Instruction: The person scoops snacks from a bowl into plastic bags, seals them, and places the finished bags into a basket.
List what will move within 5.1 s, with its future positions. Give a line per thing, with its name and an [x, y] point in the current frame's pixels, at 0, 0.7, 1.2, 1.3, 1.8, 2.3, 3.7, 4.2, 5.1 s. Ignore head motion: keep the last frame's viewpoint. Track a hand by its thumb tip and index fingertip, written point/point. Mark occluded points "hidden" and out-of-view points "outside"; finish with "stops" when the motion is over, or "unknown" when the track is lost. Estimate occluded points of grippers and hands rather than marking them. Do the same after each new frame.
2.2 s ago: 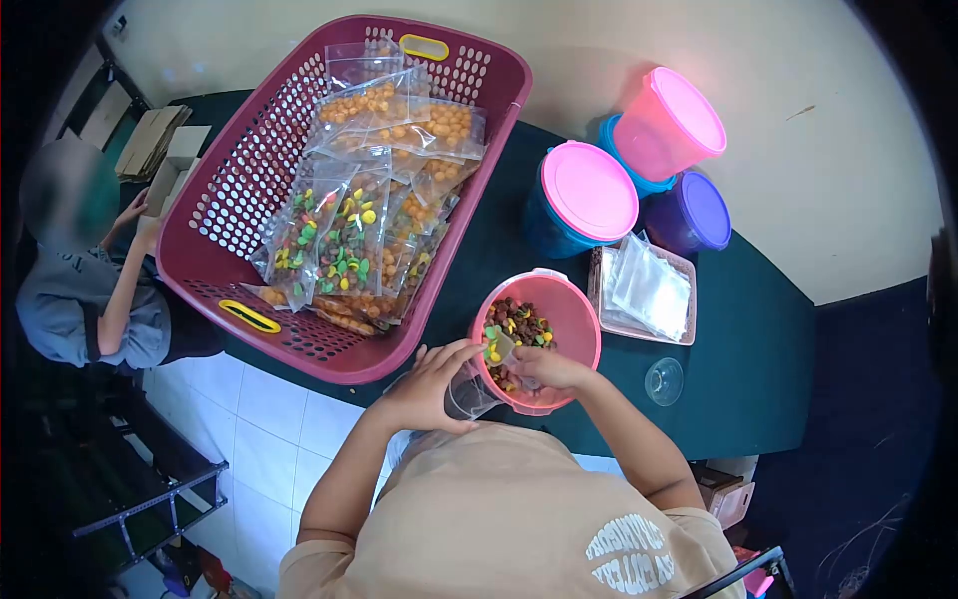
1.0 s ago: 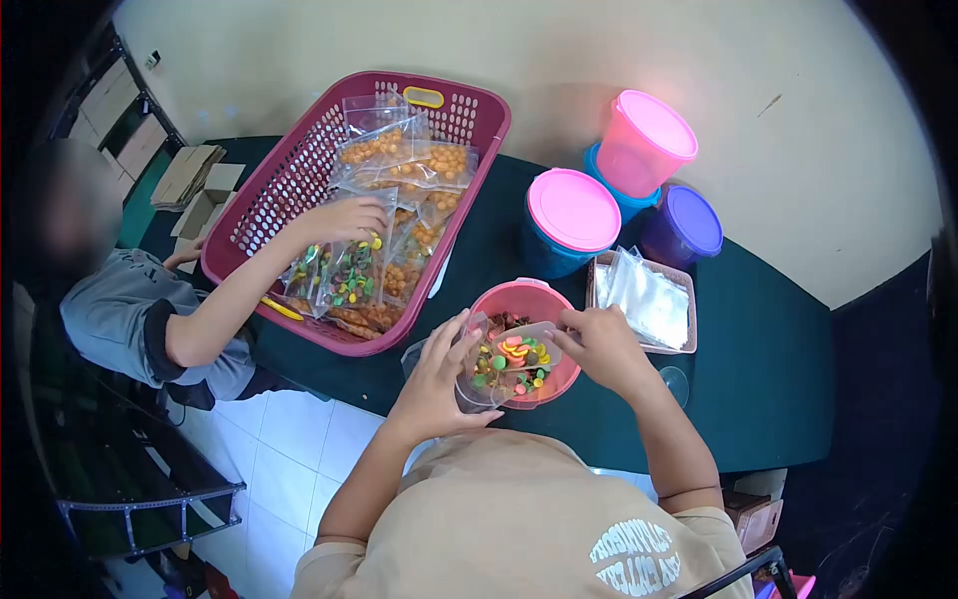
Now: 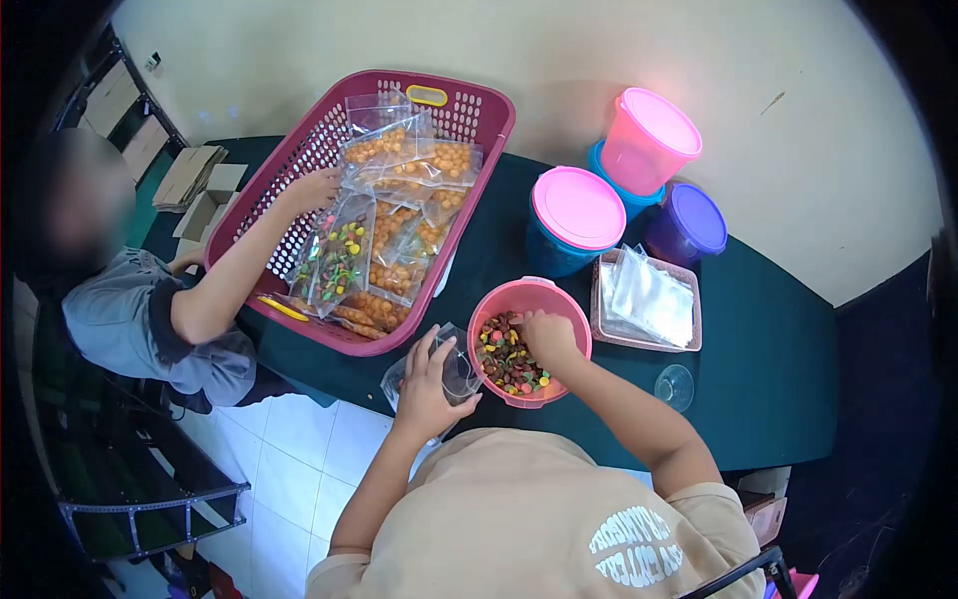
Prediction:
clear plastic scoop: [515, 323] [511, 374] [512, 356] [512, 349] [550, 338] [553, 352] [544, 338] [549, 351] [521, 359]
clear zip bag: [443, 371] [447, 373] [441, 371] [442, 372] [446, 370] [445, 370] [468, 343] [463, 362] [456, 382]
left hand: [473, 398]/[452, 340] [478, 400]/[457, 342] [473, 402]/[447, 345] [474, 403]/[447, 347] [473, 393]/[450, 348] [479, 401]/[455, 346] [484, 372]/[478, 310] [480, 390]/[471, 334] [490, 420]/[469, 353]
right hand: [533, 330]/[534, 325] [521, 379]/[532, 373] [518, 353]/[526, 355] [524, 352]/[532, 352] [572, 341]/[577, 343] [572, 352]/[577, 354] [569, 322]/[574, 329] [573, 338]/[578, 343] [546, 346]/[562, 338]

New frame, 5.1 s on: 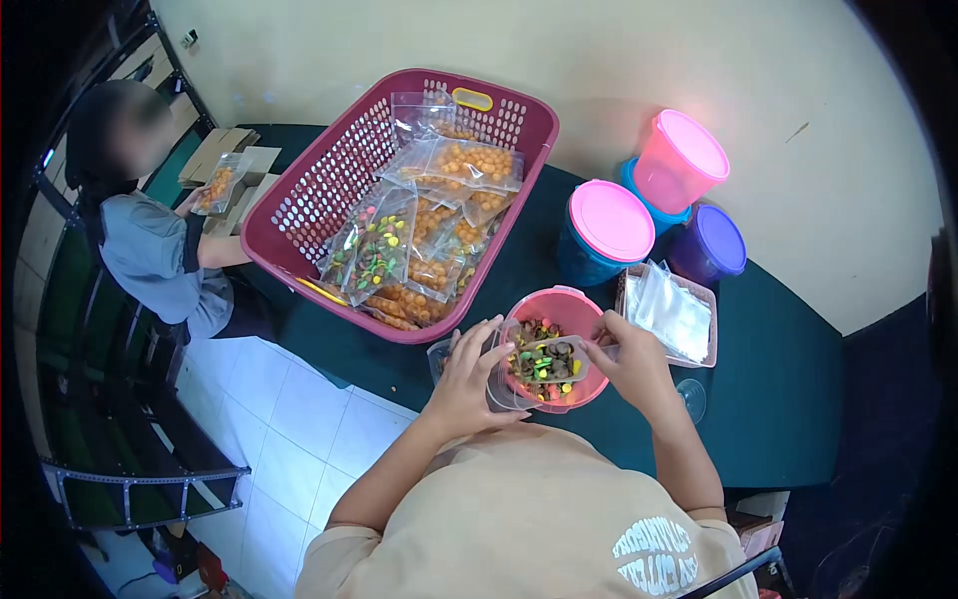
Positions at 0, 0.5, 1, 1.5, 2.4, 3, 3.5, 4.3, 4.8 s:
clear plastic scoop: [560, 356] [549, 352] [555, 344] [618, 312] [594, 322] [547, 332] [558, 348] [623, 312] [631, 356]
clear zip bag: [497, 374] [525, 369] [518, 356] [519, 356] [485, 394] [474, 393] [476, 386] [500, 363] [510, 369]
left hand: [525, 414]/[514, 346] [539, 402]/[543, 305] [531, 388]/[544, 284] [480, 355]/[551, 243] [503, 420]/[531, 343] [491, 416]/[501, 353] [482, 413]/[493, 351] [516, 399]/[511, 324] [518, 432]/[429, 355]
right hand: [585, 346]/[600, 339] [580, 342]/[565, 323] [577, 351]/[575, 322] [591, 300]/[587, 283] [587, 335]/[592, 328] [543, 346]/[550, 346] [575, 338]/[589, 330] [595, 336]/[614, 317] [621, 385]/[628, 379]

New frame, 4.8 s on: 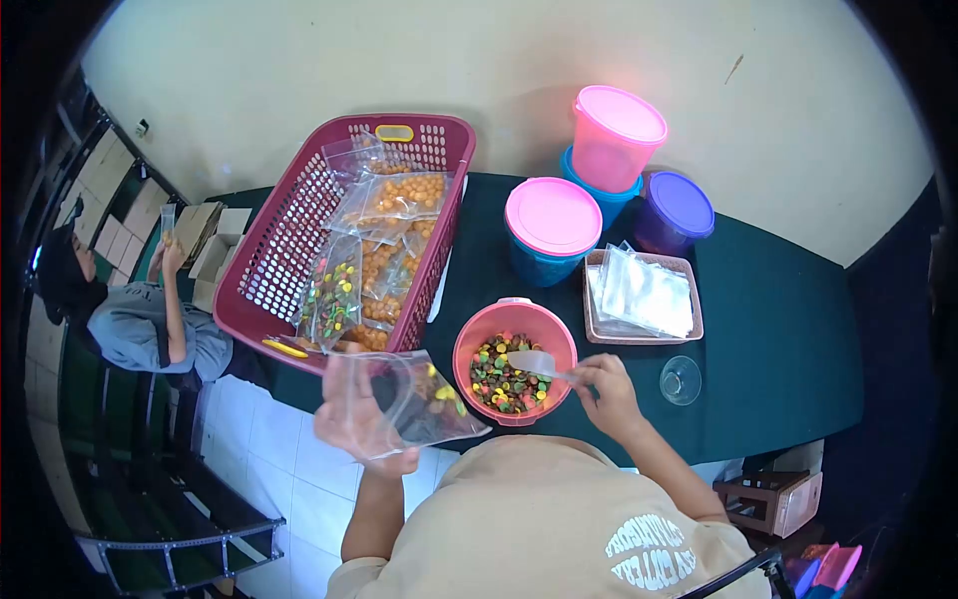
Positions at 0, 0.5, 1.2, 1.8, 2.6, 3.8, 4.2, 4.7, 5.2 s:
clear plastic scoop: [540, 365] [699, 363] [697, 394] stops
clear zip bag: [401, 400] [481, 396] [456, 420] [397, 443] [567, 368] [637, 369] [631, 362] [639, 374] [639, 383]
round pink lid: [554, 216] [554, 216] [554, 216] [543, 263] [518, 353] stops
left hand: [425, 456]/[323, 398] [491, 424]/[395, 389] [490, 444]/[387, 407] [442, 456]/[349, 439] [473, 388]/[488, 227] [616, 348]/[614, 347] [604, 356]/[603, 349] [623, 373]/[620, 362] [634, 379]/[633, 374]
right hand: [574, 386]/[577, 380] [721, 371]/[727, 373] [594, 301]/[600, 275] [568, 316]/[566, 309] [614, 363]/[595, 304] [686, 343]/[678, 338] [675, 348]/[668, 342] [659, 374]/[659, 362] [655, 380]/[658, 369]

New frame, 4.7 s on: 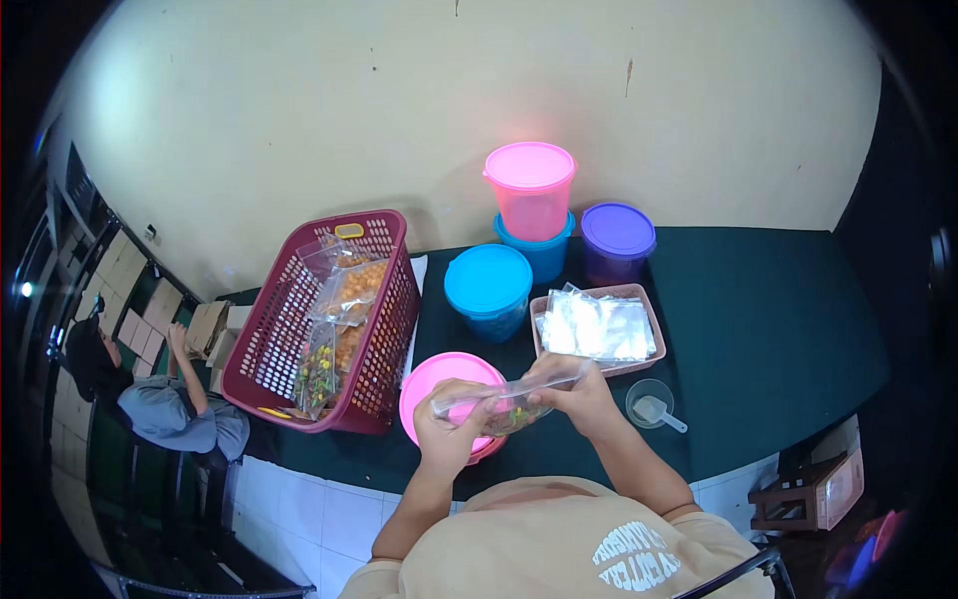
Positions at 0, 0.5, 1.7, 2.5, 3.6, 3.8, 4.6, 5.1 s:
clear zip bag: [506, 401] [507, 410] [541, 400] [524, 370] [500, 431] [497, 434] [534, 330] [351, 349]
left hand: [492, 402]/[486, 393] [504, 407]/[498, 402] [510, 423]/[498, 424] [534, 412]/[510, 378] [476, 434]/[472, 431] [469, 429]/[465, 426] [406, 415]/[415, 391] [280, 403]/[284, 371]
right hand: [525, 399]/[526, 388] [524, 405]/[525, 395] [561, 369]/[562, 366] [531, 409]/[520, 397] [536, 412]/[533, 405] [547, 403]/[550, 393] [583, 375]/[576, 371] [380, 407]/[382, 383]

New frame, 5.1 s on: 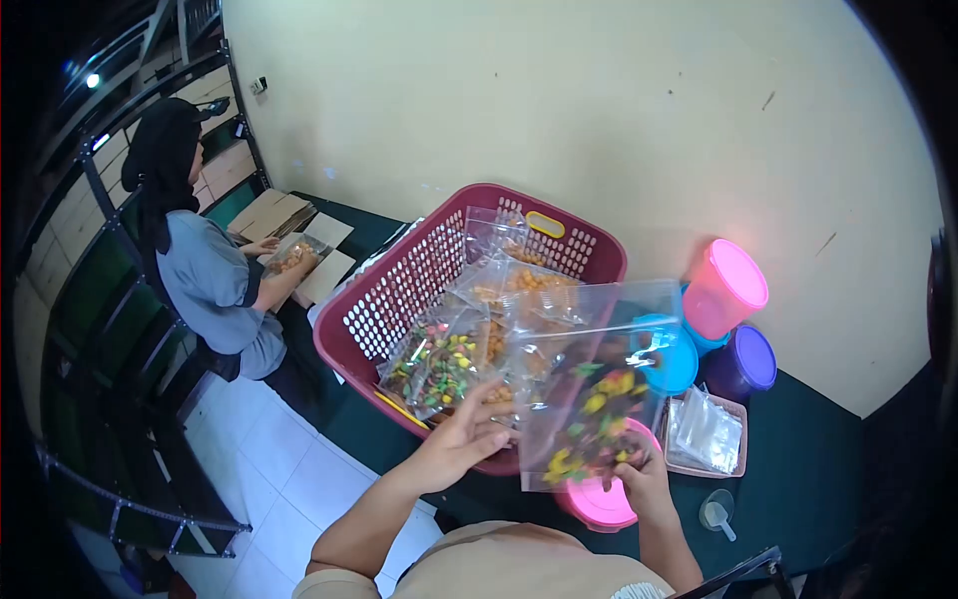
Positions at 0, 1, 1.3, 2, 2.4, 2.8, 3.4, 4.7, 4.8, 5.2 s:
clear zip bag: [593, 389] [469, 350] [464, 357] [459, 340] [459, 334] [454, 349] [463, 355] [470, 370] stops
left hand: [504, 433]/[504, 384] [398, 331]/[415, 315] [411, 340]/[415, 312] [409, 349]/[399, 294] [410, 342]/[394, 289] [410, 341]/[396, 290] [410, 352]/[403, 301] [419, 368]/[433, 336] [414, 371]/[428, 344] [437, 436]/[451, 436]
right hand: [619, 470]/[619, 442] [498, 350]/[492, 353] [482, 374]/[487, 358] [477, 384]/[487, 359] [478, 380]/[488, 363] [486, 366]/[488, 364] [484, 370]/[499, 348] [501, 490]/[524, 453] [521, 498]/[542, 464] [671, 476]/[685, 465]

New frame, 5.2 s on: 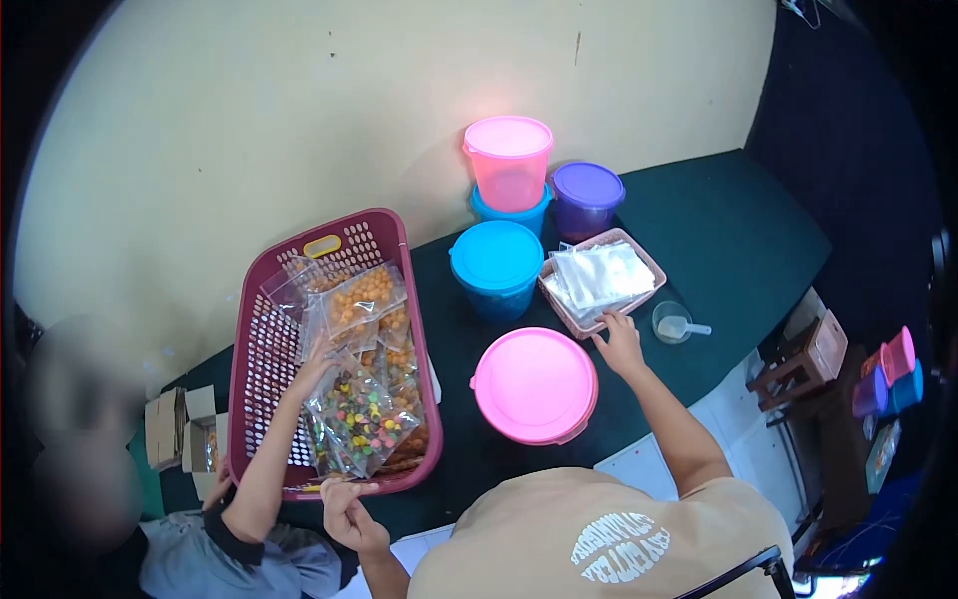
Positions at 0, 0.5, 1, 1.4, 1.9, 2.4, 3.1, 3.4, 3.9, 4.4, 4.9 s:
empty clear zip bag: hidden hidden [600, 277] [599, 271] [611, 327] [618, 336] [611, 333] [606, 349] [618, 328] [570, 392] [571, 408]
left hand: [351, 496]/[357, 489] [513, 486]/[524, 474] [580, 443]/[590, 432] [597, 391]/[543, 369] [583, 367]/[585, 369] [623, 369]/[614, 355] [620, 374]/[618, 368] [615, 382]/[607, 384] [613, 388]/[614, 385] [646, 411]/[632, 345] [625, 417]/[614, 353]
right hand: [594, 340]/[598, 320] [593, 309]/[592, 297] [588, 302]/[588, 297] [655, 254]/[637, 250] [662, 279]/[660, 267] [629, 384]/[629, 366] [632, 377]/[627, 367] [629, 379]/[630, 372] [653, 325]/[648, 318] [612, 354]/[596, 350] [597, 376]/[581, 377]

